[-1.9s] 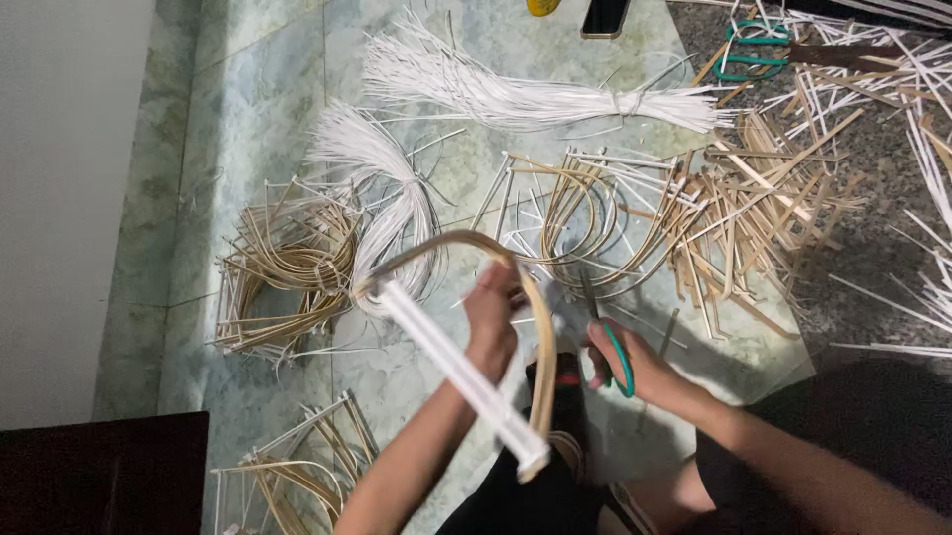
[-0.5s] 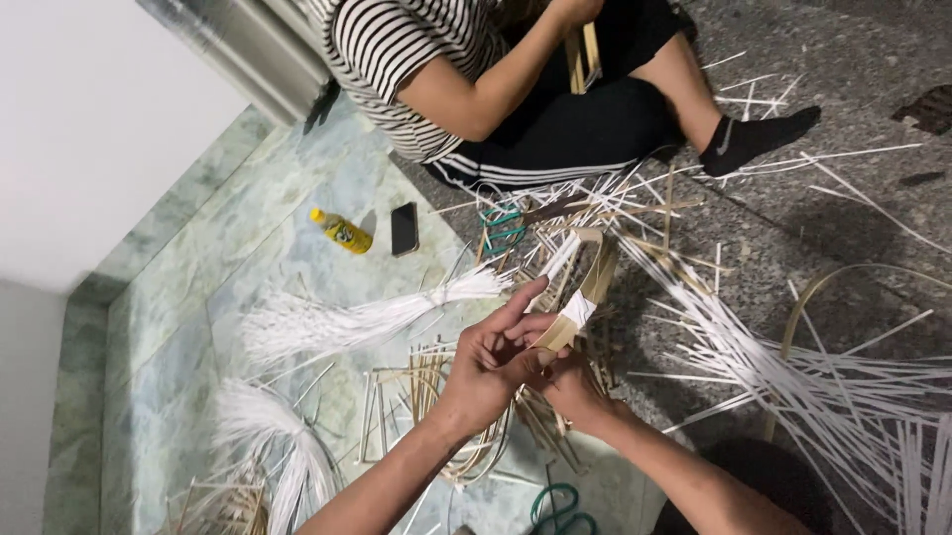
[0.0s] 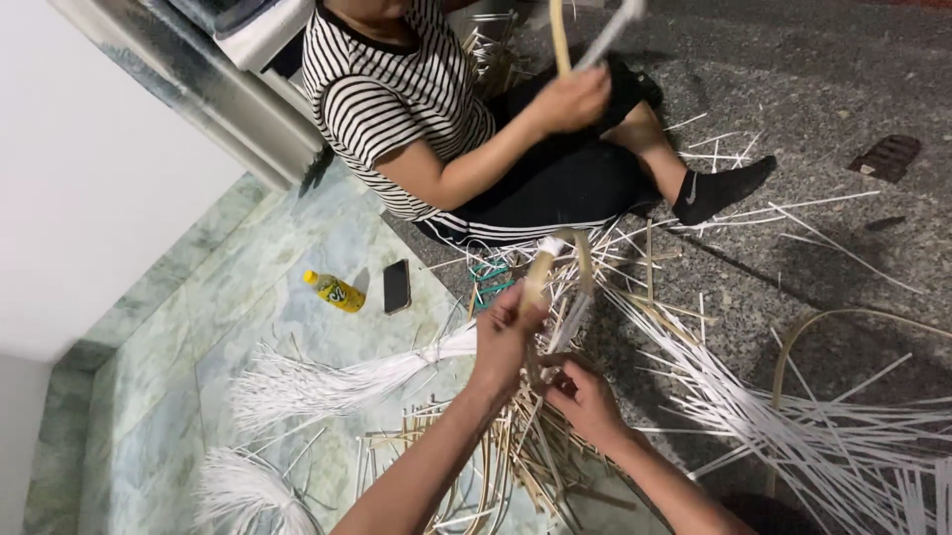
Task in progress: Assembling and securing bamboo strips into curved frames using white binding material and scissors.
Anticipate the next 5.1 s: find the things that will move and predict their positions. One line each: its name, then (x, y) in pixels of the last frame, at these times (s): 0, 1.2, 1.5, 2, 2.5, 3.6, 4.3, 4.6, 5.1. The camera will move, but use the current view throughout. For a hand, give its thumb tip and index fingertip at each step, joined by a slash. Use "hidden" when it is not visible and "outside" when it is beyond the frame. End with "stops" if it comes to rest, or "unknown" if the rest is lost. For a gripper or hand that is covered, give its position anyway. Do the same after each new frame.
curved bamboo frame with white crossbar: (553, 290) (522, 246) (513, 284) (370, 434) (370, 509) (458, 480) (472, 484) (428, 462) (494, 511)
white binding strip: hidden hidden hidden hidden hidden hidden (643, 450) (536, 498) outside
left hand: (544, 307)/(548, 290) (492, 246)/(503, 238) (472, 300)/(489, 295) (349, 471)/(363, 460) outside outside/(446, 525) (450, 528)/(465, 516) (411, 497)/(423, 482) outside/(468, 526)
right hand: (543, 385)/(542, 364) (563, 386)/(558, 373) (584, 360)/(579, 344) (588, 384)/(584, 378) (605, 341)/(608, 345) (741, 475)/(749, 468) (657, 465)/(664, 454) (555, 501)/(549, 495) outside

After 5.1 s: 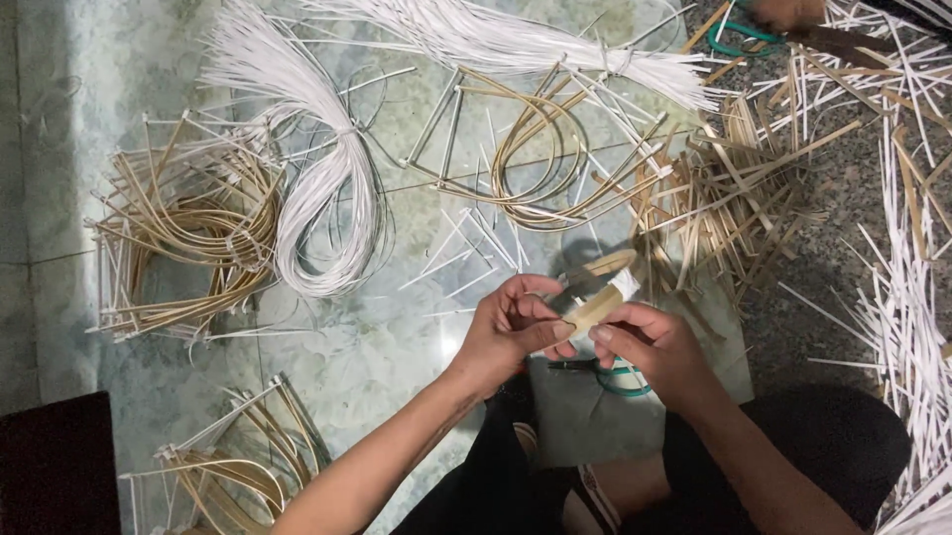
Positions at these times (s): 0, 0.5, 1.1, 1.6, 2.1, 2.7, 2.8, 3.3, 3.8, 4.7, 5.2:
curved bamboo frame with white crossbar: (598, 294) (606, 301) (593, 298) (598, 303) (581, 308) (586, 319) (575, 310) (571, 311) (563, 318) (567, 312) (575, 321)
white binding strip: (583, 320) (589, 319) (597, 335) (600, 370) (614, 367) (592, 353) (598, 402) (599, 346) (605, 312) (602, 355) (613, 349)
left hand: (564, 326)/(564, 295) (582, 334)/(589, 326) (595, 344)/(606, 333) (579, 320)/(582, 324) (596, 361)/(611, 351) (580, 360)/(590, 355) (581, 340)/(590, 342) (591, 347)/(601, 343) (596, 375)/(610, 346) (595, 359)/(603, 364) (604, 389)/(619, 373)
right hand: (601, 336)/(591, 332) (643, 344)/(639, 334) (618, 341)/(614, 330) (610, 359)/(602, 360) (608, 337)/(613, 328) (611, 292)/(621, 295) (623, 316)/(628, 315) (603, 330)/(610, 328) (611, 337)/(616, 344) (609, 336)/(610, 331) (619, 339)/(624, 346)

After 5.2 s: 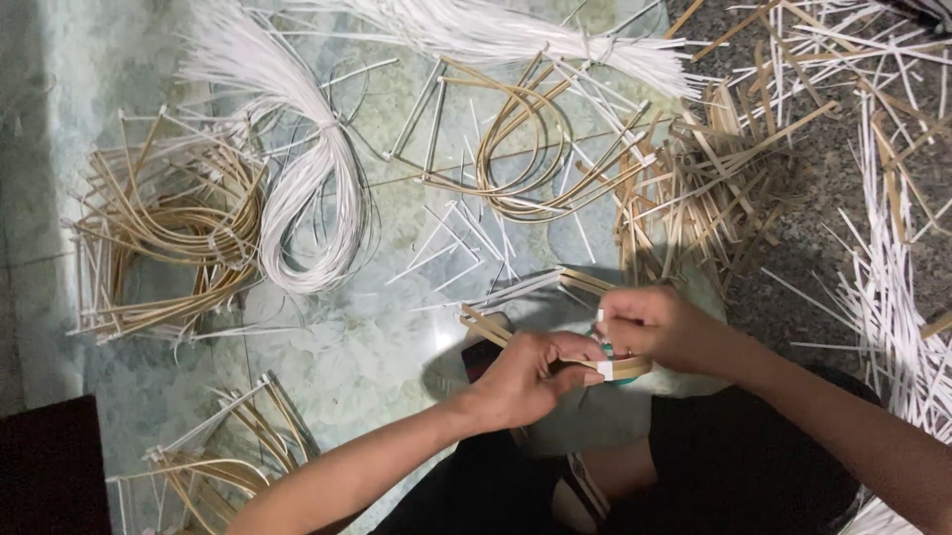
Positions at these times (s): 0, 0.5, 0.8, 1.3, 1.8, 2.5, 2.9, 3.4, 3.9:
curved bamboo frame with white crossbar: (565, 315) (699, 291) (635, 299) (564, 229) (661, 268) (661, 255) (662, 238) (616, 232) (621, 200)
white binding strip: (604, 342) (618, 348) (596, 288) (611, 245) (580, 260) (571, 270) (567, 256) (545, 232) (545, 220)
left hand: (595, 382)/(610, 366) (593, 395)/(603, 385) (574, 320)/(588, 291) (564, 272)/(571, 255) (561, 261)/(572, 249) (563, 261)/(575, 254) (560, 252)/(575, 243) (531, 232)/(539, 220) (529, 215)/(536, 203)
right hand: (610, 332)/(615, 339) (617, 369)/(613, 377) (608, 290)/(599, 287) (606, 254)/(596, 245) (599, 265)/(598, 254) (581, 272)/(582, 260) (579, 261)/(575, 248) (552, 246)/(560, 233) (547, 261)/(559, 245)

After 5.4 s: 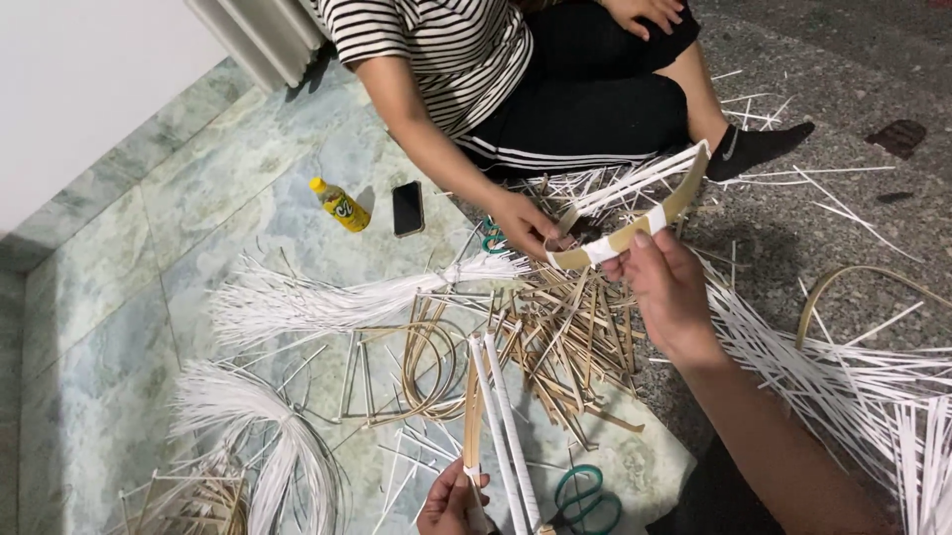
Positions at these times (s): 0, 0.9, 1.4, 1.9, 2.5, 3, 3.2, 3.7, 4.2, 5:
curved bamboo frame with white crossbar: (491, 431) (495, 436) (503, 441) (507, 437) (559, 436) (583, 444) (592, 453) (535, 441) (473, 436) (465, 414)
white binding strip: (472, 473) (476, 473) (482, 480) (483, 482) (487, 449) (486, 454) (491, 464) (501, 464) (463, 463) hidden
curved bamboo frame with three white bindings: (632, 220) (603, 228) (595, 91) (595, 91) hidden hidden hidden hidden hidden hidden
left hand: (465, 477)/(466, 463) (466, 477)/(468, 460) (473, 488)/(475, 472) (474, 485)/(476, 472) (477, 455)/(479, 439) (475, 458)/(481, 442) (477, 460)/(484, 445) (459, 466)/(453, 428) (472, 476)/(471, 431) (474, 473)/(492, 461)
right hand: (636, 237)/(618, 244) (624, 246)/(607, 256) (621, 105)/(610, 74) (587, 107)/(572, 75) (507, 460)/(501, 454) (501, 485)/(500, 478) (510, 489)/(512, 481) (557, 492)/(557, 503) (507, 498)/(502, 480) (497, 520)/(497, 512)

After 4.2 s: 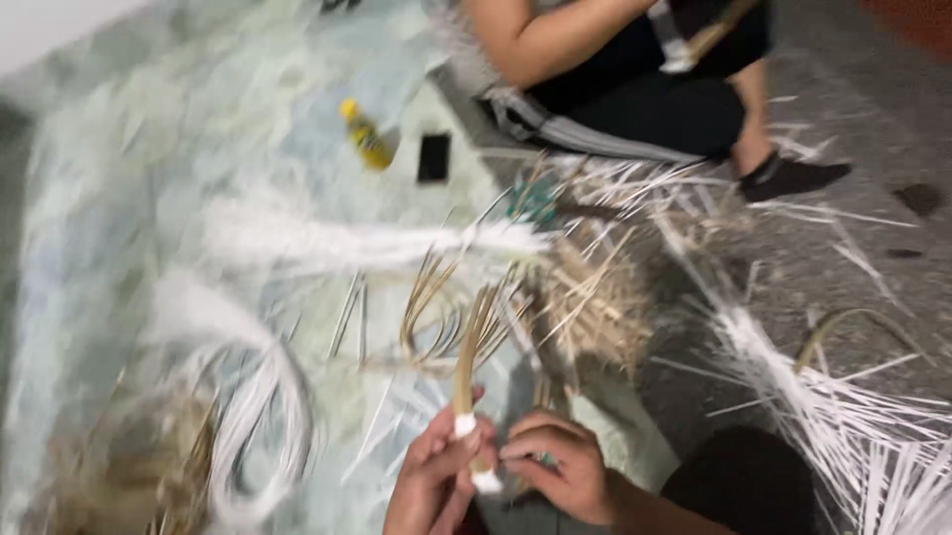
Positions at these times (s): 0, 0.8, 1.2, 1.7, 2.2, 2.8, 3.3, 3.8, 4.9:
curved bamboo frame with white crossbar: (483, 401) (477, 377) (490, 387) (351, 432) (407, 411) (371, 420) (453, 436) (504, 460) (528, 462)
small green-handled scissors: (561, 487) (561, 487) (561, 487) (567, 499) (588, 520) (512, 501) (614, 510) outside outside
white binding strip: (466, 425) hidden hidden (427, 479) (477, 477) (493, 457) (493, 463) (493, 469) hidden
white binding strip: hidden hidden hidden hidden hidden hidden hidden (768, 380) (516, 489)
left hand: (475, 440)/(477, 395) (466, 435)/(485, 426) (505, 474)/(503, 466) (380, 461)/(380, 431) (440, 466)/(432, 427) (468, 475)/(456, 449) (456, 475)/(466, 440) outside/(519, 495) (508, 513)/(513, 488)
right hand: (508, 469)/(510, 451) (506, 491)/(506, 483) (533, 497)/(524, 495) (600, 518)/(592, 494) outside/(588, 509) outside/(524, 488) outside/(647, 512) (755, 394)/(767, 391) (540, 507)/(533, 503)

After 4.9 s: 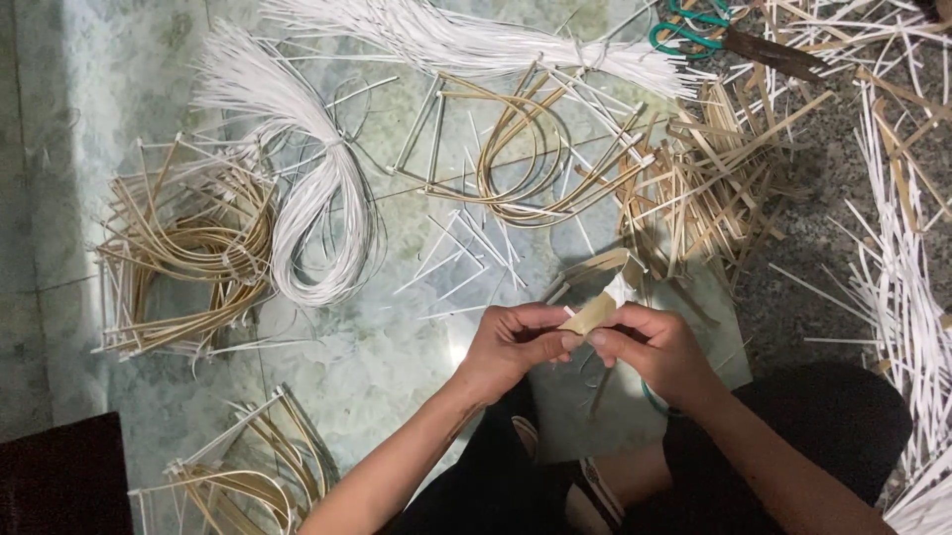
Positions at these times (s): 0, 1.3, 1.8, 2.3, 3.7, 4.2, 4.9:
curved bamboo frame with white crossbar: (598, 297) (598, 302) (580, 312) (569, 328) (571, 333) (579, 312) (567, 326)
white binding strip: (577, 320) (592, 356) (616, 418) (568, 259) (578, 272) (597, 386) (591, 290)
left hand: (567, 340)/(575, 318) (573, 324)/(577, 328) (586, 353)/(595, 344) (599, 376)/(612, 353) (601, 376)/(617, 355) (589, 337)/(592, 345) (604, 378)/(621, 362)
right hand: (598, 340)/(588, 335) (615, 356)/(610, 357) (599, 350)/(602, 351) (599, 330)/(606, 338) (601, 337)/(615, 344) (581, 374)/(591, 366) (609, 337)/(618, 345)

